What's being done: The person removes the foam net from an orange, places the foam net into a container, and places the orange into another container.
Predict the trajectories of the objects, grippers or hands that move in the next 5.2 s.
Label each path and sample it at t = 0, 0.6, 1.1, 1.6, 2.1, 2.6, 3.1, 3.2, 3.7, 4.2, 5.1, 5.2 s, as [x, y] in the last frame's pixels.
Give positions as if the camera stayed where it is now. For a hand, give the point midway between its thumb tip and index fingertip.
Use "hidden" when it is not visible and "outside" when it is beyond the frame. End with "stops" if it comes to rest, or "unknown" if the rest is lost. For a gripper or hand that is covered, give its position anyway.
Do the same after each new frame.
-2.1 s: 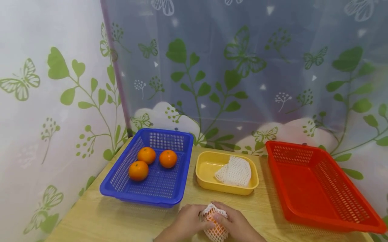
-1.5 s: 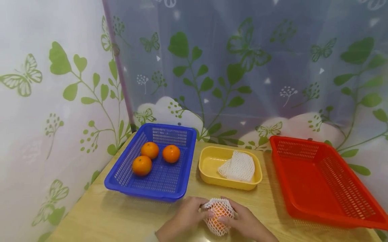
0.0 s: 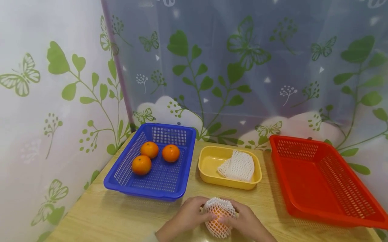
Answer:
orange: [219, 218] [219, 216] [218, 216] [218, 217] [217, 217] [217, 217] [217, 215] [217, 215] [216, 213] [216, 212] stops
white foam net: [219, 216] [219, 213] [218, 212] [219, 212] [217, 213] [217, 213] [217, 212] [217, 212] [217, 210] [216, 209] [217, 206] [217, 206]
left hand: [216, 207] [214, 203] [214, 200] [215, 201] [214, 203] [211, 204] [212, 202] [212, 202] [213, 204] [211, 203] stops

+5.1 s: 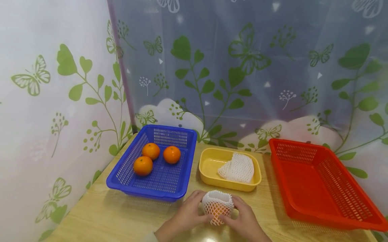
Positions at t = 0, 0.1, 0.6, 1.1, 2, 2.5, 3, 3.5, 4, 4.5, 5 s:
white foam net: [218, 206] [218, 206] [218, 206] [217, 204] [215, 198] [216, 197] [217, 201] [219, 204] [222, 202] [224, 199] [234, 182]
left hand: [211, 201] [212, 201] [211, 202] [210, 201] [209, 197] [211, 199] [208, 200] [210, 201] [219, 201] stops
right hand: [219, 202] [219, 202] [222, 202] [219, 201] [220, 202] [223, 201] [223, 195] [227, 196] [229, 195] [232, 192] [242, 180]

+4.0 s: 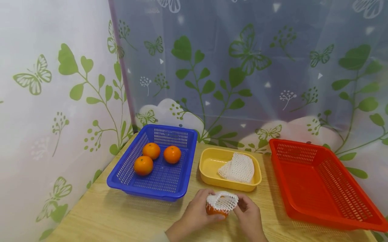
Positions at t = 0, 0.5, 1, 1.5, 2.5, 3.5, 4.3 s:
white foam net: [222, 202] [224, 198] [234, 182] [233, 161] [229, 165] [229, 168] [229, 169]
right hand: [229, 195] [232, 192] [242, 180] [240, 162] [230, 163] [223, 168] [220, 171]

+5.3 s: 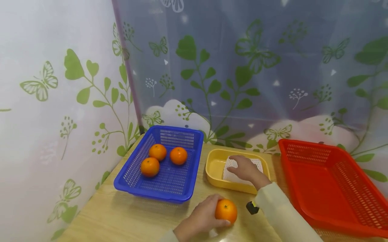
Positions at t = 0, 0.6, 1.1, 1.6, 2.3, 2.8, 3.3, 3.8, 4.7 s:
orange: [226, 212] [221, 215] [213, 230] [202, 229] [174, 176] [165, 144] [168, 135] [173, 158] [174, 169]
left hand: [225, 207] [220, 212] [212, 225] [201, 221] [177, 166] [170, 140] [172, 132] [179, 154] [180, 163]
right hand: [227, 161] [201, 162] [191, 171] stops

